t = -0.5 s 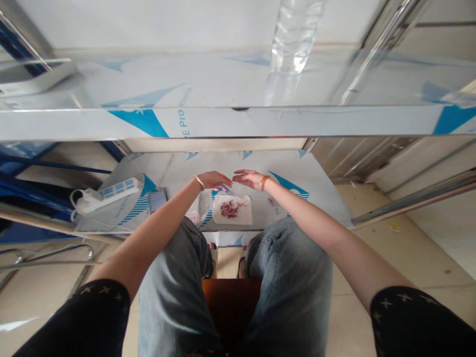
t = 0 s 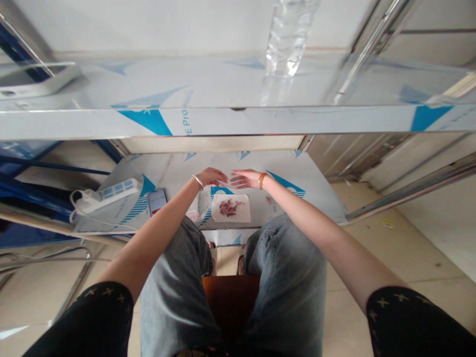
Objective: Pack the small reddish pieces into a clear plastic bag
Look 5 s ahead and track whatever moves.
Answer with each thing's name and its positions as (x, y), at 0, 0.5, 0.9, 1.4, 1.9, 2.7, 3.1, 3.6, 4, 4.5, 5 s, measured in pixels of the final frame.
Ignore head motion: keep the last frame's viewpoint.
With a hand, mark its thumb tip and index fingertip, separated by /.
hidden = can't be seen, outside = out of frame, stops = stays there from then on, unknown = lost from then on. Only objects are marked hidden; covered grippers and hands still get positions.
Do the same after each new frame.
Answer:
clear plastic zip bag: (228, 185) (230, 181) (227, 185) (223, 206) (224, 214) (221, 214) (228, 212) (224, 212) (228, 209) (189, 207) (190, 207)
left hand: (227, 180)/(227, 178) (226, 183)/(225, 183) (223, 196)/(222, 196) (225, 212)/(223, 214) (222, 221)/(219, 217) (223, 228)/(223, 231) (230, 223)/(232, 226) (224, 224)/(225, 230) (225, 221)/(228, 226) (194, 213)/(197, 215) (186, 213)/(188, 220)
right hand: (231, 174)/(231, 175) (228, 183)/(229, 182) (223, 195)/(227, 197) (228, 209)/(232, 211) (232, 220)/(234, 219) (226, 226)/(226, 227) (232, 223)/(231, 224) (224, 222)/(224, 226) (235, 217)/(235, 219) (256, 213)/(254, 217) (278, 199)/(284, 199)

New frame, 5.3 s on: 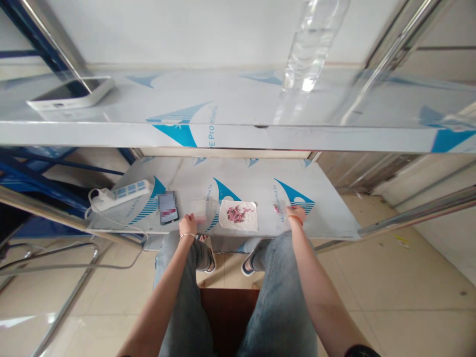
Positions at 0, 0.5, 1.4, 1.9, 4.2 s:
clear plastic zip bag: (280, 209) (261, 210) (240, 234) (237, 251) (226, 260)
bunch of small reddish pieces: (277, 208) (265, 216) (249, 238) (239, 253) hidden
left hand: (192, 214)/(193, 220) (197, 210)/(196, 211) (237, 233)/(239, 228) (241, 245)/(237, 252) unknown
right hand: (287, 209)/(289, 208) (264, 209)/(264, 209) (239, 227)/(239, 227) (233, 240)/(235, 244) (228, 254)/(229, 260)

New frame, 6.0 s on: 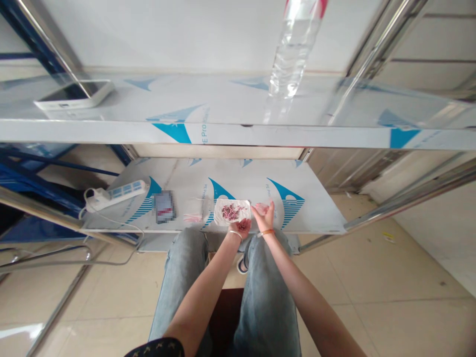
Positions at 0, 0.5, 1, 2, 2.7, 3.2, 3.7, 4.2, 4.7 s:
clear plastic zip bag: (260, 209) (267, 213) (267, 213) (234, 236) (228, 227) (227, 222) (229, 223) (226, 221) (224, 227)
bunch of small reddish pieces: (243, 225) (239, 223) (232, 219) hidden hidden hidden hidden hidden hidden
left hand: (244, 216)/(246, 216) (238, 213)/(241, 213) (235, 211)/(240, 214) (235, 222)/(234, 226) (228, 239)/(225, 240) (224, 235)/(222, 236) (226, 235)/(223, 237) (222, 234)/(220, 236) (225, 239)/(223, 241)
right hand: (252, 209)/(268, 198) (268, 204)/(270, 205) (265, 206)/(266, 205) (234, 238)/(235, 240) (230, 239)/(230, 242) (232, 238)/(231, 239) (235, 237)/(233, 239) (232, 233)/(233, 234) (226, 238)/(227, 239)

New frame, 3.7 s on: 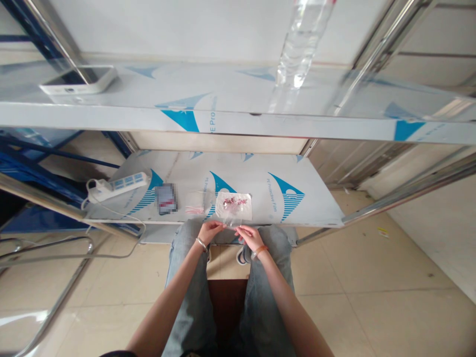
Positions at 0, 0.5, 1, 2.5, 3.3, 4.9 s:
clear plastic zip bag: (231, 215) (227, 213) (226, 219) (227, 222) (237, 223) (196, 202)
left hand: (227, 226)/(224, 228) (223, 225)/(221, 228) (226, 230)/(225, 232) (224, 233)/(224, 236) (229, 233)/(226, 237) (188, 207)/(187, 208)
right hand: (236, 228)/(234, 230) (233, 224)/(234, 226) (228, 229)/(229, 230) (227, 233)/(227, 236) (227, 235)/(231, 240) (215, 263)/(217, 266)

